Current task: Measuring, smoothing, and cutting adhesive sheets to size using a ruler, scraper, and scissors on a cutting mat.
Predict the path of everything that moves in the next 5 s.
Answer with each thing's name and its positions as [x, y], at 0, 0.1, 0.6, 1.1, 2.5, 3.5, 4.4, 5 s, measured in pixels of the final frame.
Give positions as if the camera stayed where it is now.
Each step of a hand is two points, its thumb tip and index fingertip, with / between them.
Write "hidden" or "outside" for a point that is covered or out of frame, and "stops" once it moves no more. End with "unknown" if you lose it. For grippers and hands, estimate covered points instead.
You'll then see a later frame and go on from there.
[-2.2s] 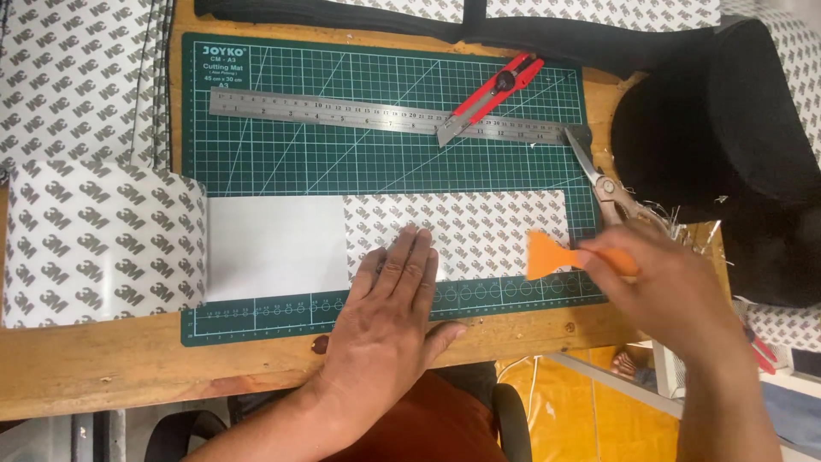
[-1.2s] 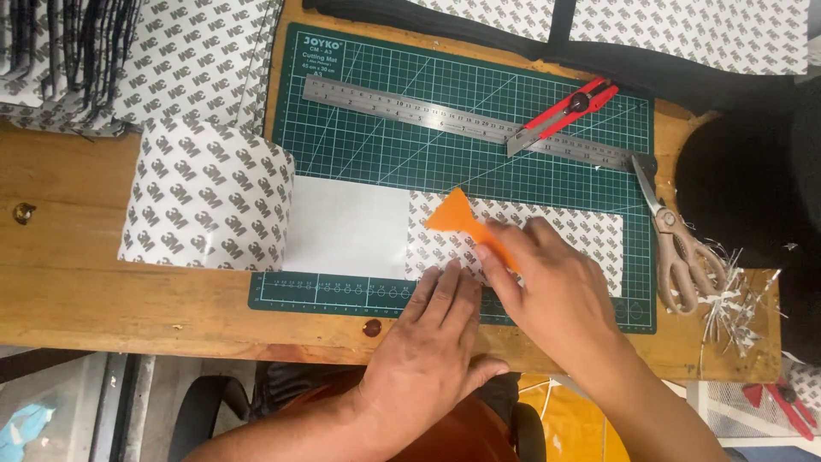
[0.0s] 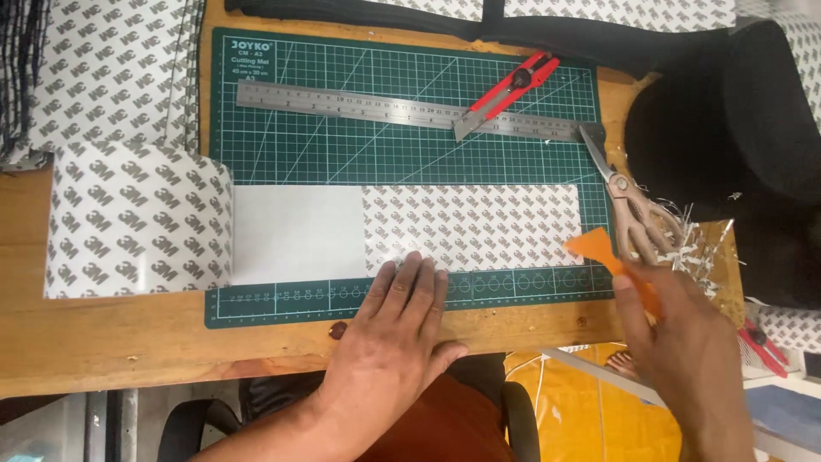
orange plastic scraper: [613, 264] [613, 262] [606, 263] [447, 257] [571, 252] [613, 147] [633, 126] [633, 126]
left hand: [472, 350]/[442, 272] [471, 350]/[441, 273] [468, 346]/[441, 278] [466, 339]/[433, 282] [468, 341]/[435, 271] [462, 338]/[437, 274] [450, 333]/[435, 269] [447, 330]/[435, 267]
right hand: [621, 291]/[629, 271] [608, 284]/[617, 270] [595, 290]/[605, 271] [485, 273]/[482, 242] [581, 280]/[568, 254] [603, 179]/[625, 148] [560, 219]/[604, 185] [555, 207]/[586, 173]

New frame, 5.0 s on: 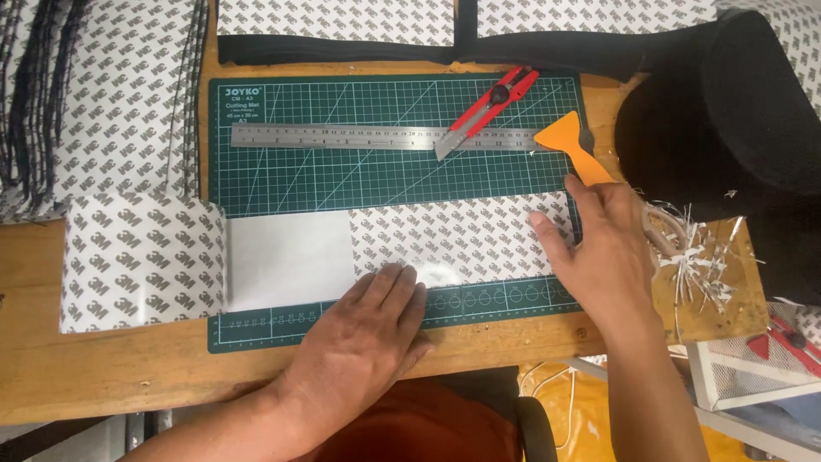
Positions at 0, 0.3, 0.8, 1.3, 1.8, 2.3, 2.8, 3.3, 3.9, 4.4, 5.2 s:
beige-handled scissors: [657, 228] [657, 228] [657, 228] [657, 228] [657, 228] [657, 228] [657, 228] [657, 228] [657, 228] [657, 228] [608, 190]
3M-patterned rectangular adhesive sheet: [462, 240] [462, 240] [461, 242] [473, 240] [421, 242] [418, 262] [412, 256] [417, 240] [473, 247] [473, 238] [455, 232]
left hand: [436, 347]/[421, 285] [434, 347]/[420, 287] [433, 344]/[420, 286] [436, 341]/[418, 287] [446, 346]/[464, 264] [400, 297]/[397, 320] [383, 281]/[364, 308] [404, 322]/[429, 263] [384, 222]/[380, 175] [388, 211]/[375, 205] [394, 201]/[394, 207]
right hand: [539, 218]/[572, 181] [535, 212]/[559, 185] [528, 222]/[552, 199] [584, 197]/[588, 153] [514, 330]/[478, 275] [404, 326]/[406, 261] [402, 332]/[401, 278] [456, 302]/[469, 264] [576, 258]/[594, 239] [593, 247]/[588, 201] [623, 243]/[631, 207]

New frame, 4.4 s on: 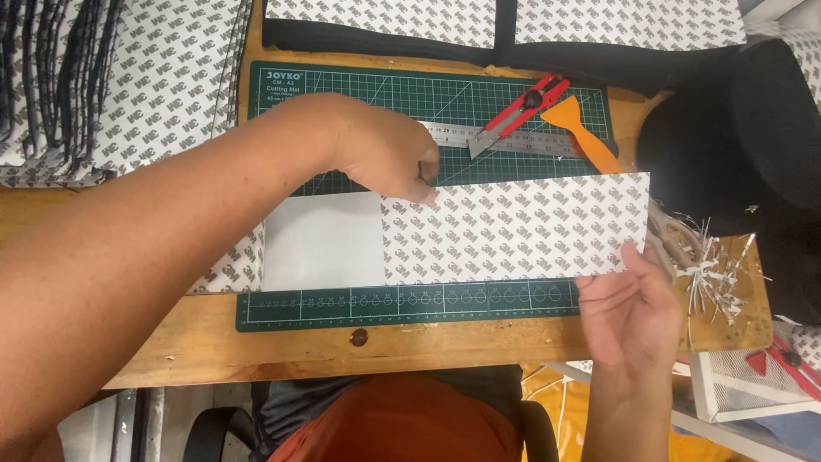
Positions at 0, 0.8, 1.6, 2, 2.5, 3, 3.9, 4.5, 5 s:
beige-handled scissors: [662, 236] [636, 198] [658, 219] [706, 214] [713, 246] [456, 386] [380, 326] stops
3M-patterned rectangular adhesive sheet: [516, 231] [493, 227] [486, 229] [484, 231] [483, 228] [478, 229] [461, 228] [458, 234] [453, 231]
left hand: [434, 200]/[414, 195] [436, 192]/[430, 199] [425, 194]/[429, 208] [414, 188]/[434, 207] [423, 195]/[429, 207] [418, 189]/[422, 207] [420, 186]/[411, 194] [414, 190]/[424, 176] [392, 187]/[409, 191]
right hand: [626, 249]/[620, 206] [647, 250]/[656, 216] [687, 263]/[694, 223] [702, 265]/[703, 228] [719, 314]/[677, 256] [472, 405]/[441, 399] [382, 379]/[372, 334] [371, 375]/[359, 349] [375, 374]/[367, 334]

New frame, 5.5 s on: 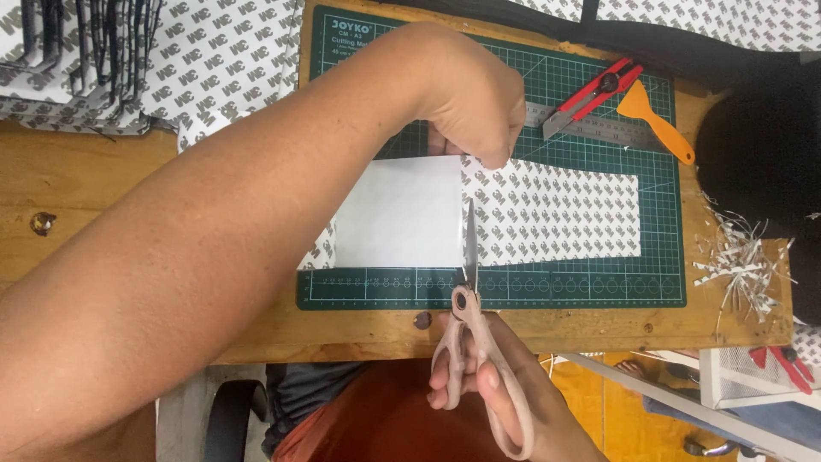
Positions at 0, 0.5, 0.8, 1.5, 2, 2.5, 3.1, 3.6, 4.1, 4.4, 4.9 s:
right hand: [483, 358]/[442, 313] [482, 357]/[438, 315] [485, 360]/[438, 316] [479, 347]/[435, 335] [475, 348]/[436, 329] [474, 351]/[437, 331] [468, 349]/[437, 336] [470, 351]/[439, 341] [471, 356]/[442, 319] stops

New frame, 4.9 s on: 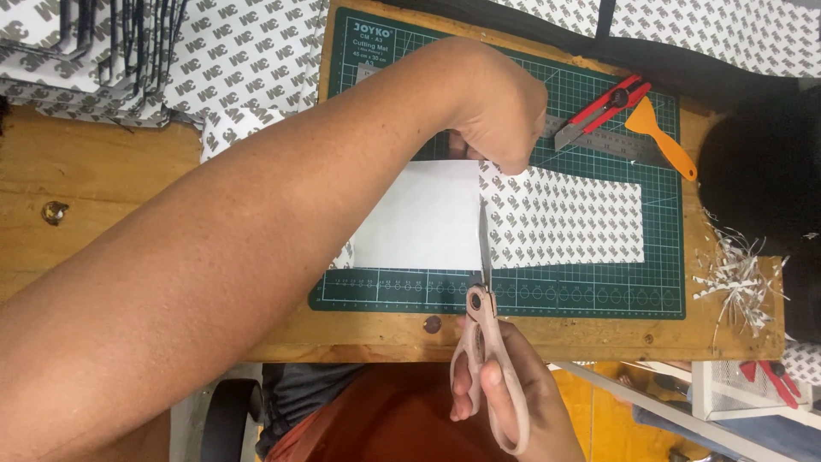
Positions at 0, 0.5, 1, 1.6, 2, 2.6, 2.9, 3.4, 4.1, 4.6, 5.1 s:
beige-handled scissors: [480, 303] [480, 303] [479, 303] [480, 303] [479, 305] [483, 295] [485, 277] [487, 264] stops
left hand: [508, 166]/[495, 169] [507, 163]/[494, 167] [509, 162]/[495, 167] [519, 180]/[500, 166] [512, 185]/[512, 168] [517, 180]/[507, 169] [517, 180]/[506, 171] [518, 180]/[508, 166] [518, 181]/[510, 166] [517, 180]/[515, 158] [517, 181]/[513, 158]
right hand: [488, 362]/[452, 331] [486, 363]/[451, 323] [484, 364]/[452, 328] [489, 364]/[455, 324] [488, 368]/[455, 327] [496, 356]/[453, 314] [493, 334]/[454, 288] [492, 312]/[452, 283] [494, 305]/[450, 289] [491, 307]/[450, 276] [494, 309]/[451, 289]

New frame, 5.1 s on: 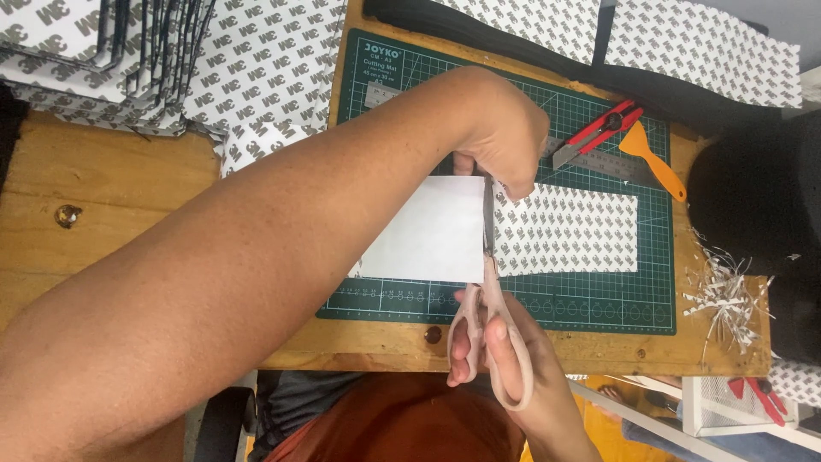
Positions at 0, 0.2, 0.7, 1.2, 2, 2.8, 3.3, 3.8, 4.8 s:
beige-handled scissors: [489, 275] [488, 275] [488, 275] [488, 275] [489, 275] [490, 281] [617, 305] [658, 269] [661, 251]
3M-patterned rectangular adhesive sheet: [564, 230] [563, 229] [563, 229] [562, 229] [564, 228] [582, 203] [581, 191] [598, 123] outside
left hand: [518, 197]/[514, 174] [518, 196]/[518, 169] [519, 197]/[515, 171] [518, 196]/[512, 175] [517, 196]/[514, 175] [529, 178]/[536, 175] [515, 154]/[535, 133] [530, 69]/[544, 54] outside
right hand: [495, 319]/[452, 299] [491, 319]/[453, 296] [488, 322]/[453, 299] [488, 321]/[452, 299] [486, 322]/[454, 300] [499, 337]/[463, 300] [601, 365]/[620, 311] [667, 322]/[674, 265] [680, 67]/[720, 103]

